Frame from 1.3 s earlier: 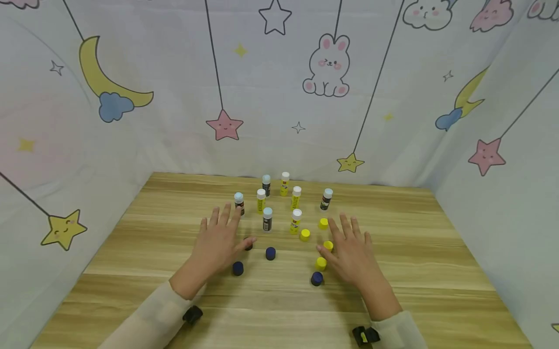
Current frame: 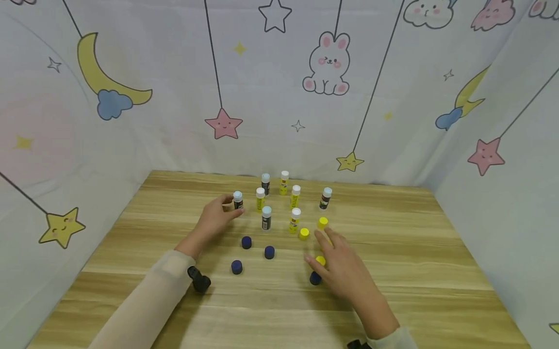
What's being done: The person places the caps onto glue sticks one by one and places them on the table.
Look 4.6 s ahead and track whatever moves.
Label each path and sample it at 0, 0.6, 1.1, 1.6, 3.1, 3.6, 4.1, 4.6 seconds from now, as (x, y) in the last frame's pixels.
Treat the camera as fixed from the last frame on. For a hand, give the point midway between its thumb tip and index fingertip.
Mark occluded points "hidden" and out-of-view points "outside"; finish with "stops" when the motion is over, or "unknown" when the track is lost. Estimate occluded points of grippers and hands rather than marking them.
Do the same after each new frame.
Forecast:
dark blue glue stick: (238, 202) (238, 201) (238, 201) (238, 201) (239, 204) (246, 208) (251, 217) (261, 223)
dark blue cap: (315, 278) (315, 278) (315, 278) (314, 279) (318, 261) (321, 252) (320, 244) (320, 239)
left hand: (236, 201) (238, 202) (238, 201) (237, 200) (239, 203) (247, 209) (252, 218) (259, 224)
right hand: (306, 242) (303, 259) (302, 274) (304, 278) (310, 261) (313, 253) (315, 244) (315, 238)

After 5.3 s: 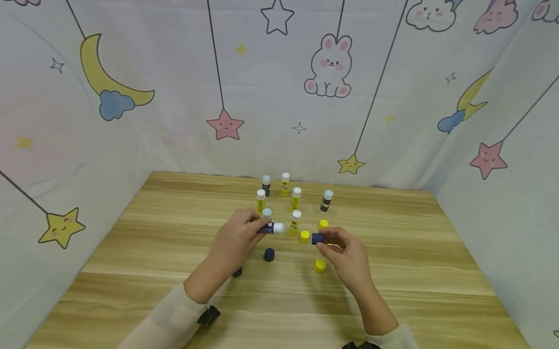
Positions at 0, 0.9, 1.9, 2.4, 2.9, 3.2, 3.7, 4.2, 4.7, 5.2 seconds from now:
dark blue glue stick: (271, 228) (280, 232) (286, 236) (287, 237) stops
dark blue cap: (318, 238) (312, 237) (307, 237) stops
left hand: (265, 227) (273, 232) (278, 235) (279, 237) stops
right hand: (313, 237) (307, 237) (302, 236) stops

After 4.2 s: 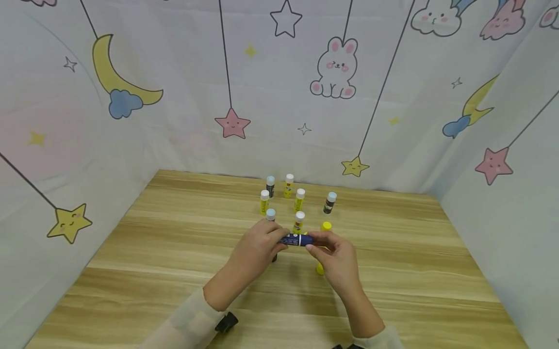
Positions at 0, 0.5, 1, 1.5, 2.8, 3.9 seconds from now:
dark blue glue stick: (292, 239) (293, 238) (293, 239) (293, 241) (294, 242) (330, 235)
dark blue cap: (307, 239) (307, 239) (308, 239) (308, 240) (310, 242) (348, 236)
left hand: (283, 239) (287, 240) (286, 239) (286, 240) (288, 242) (272, 234)
right hand: (301, 238) (302, 238) (302, 238) (302, 239) (304, 239) (343, 234)

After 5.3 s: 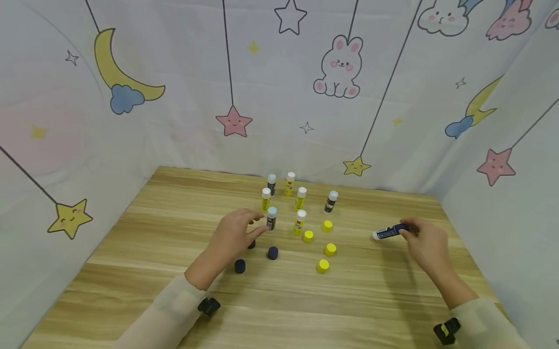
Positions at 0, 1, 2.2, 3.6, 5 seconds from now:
dark blue glue stick: (386, 233) (413, 234) (433, 234) (440, 229) (437, 229)
dark blue cap: (404, 228) (426, 227) (445, 224) (450, 220) (448, 220)
left hand: (261, 223) (252, 209) (250, 182) (264, 183) (264, 184)
right hand: (393, 224) (411, 222) (430, 221) (439, 218) (436, 216)

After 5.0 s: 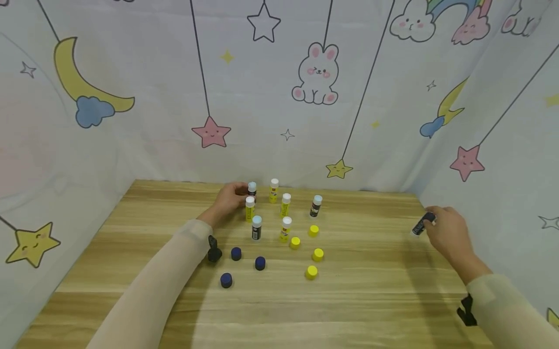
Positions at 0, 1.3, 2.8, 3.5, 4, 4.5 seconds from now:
dark blue glue stick: (252, 193) (245, 194) (236, 209) (241, 216) (241, 220) (239, 224)
left hand: (248, 193) (242, 194) (234, 207) (239, 214) (239, 216) (238, 220)
right hand: (417, 214) (359, 226) (297, 249) (270, 255) (256, 261) (252, 265)

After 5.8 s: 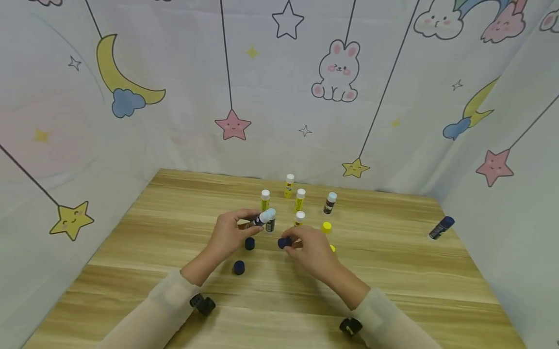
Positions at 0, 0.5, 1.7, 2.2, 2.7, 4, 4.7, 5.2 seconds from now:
dark blue glue stick: (262, 219) (259, 224) (269, 229) (271, 230) (275, 232) (280, 232) stops
dark blue cap: (285, 242) (289, 234) (289, 231) (289, 231) (290, 232) stops
left hand: (259, 220) (261, 224) (265, 227) (266, 228) (270, 229) (275, 230) stops
right hand: (278, 242) (283, 234) (284, 231) (284, 231) stops

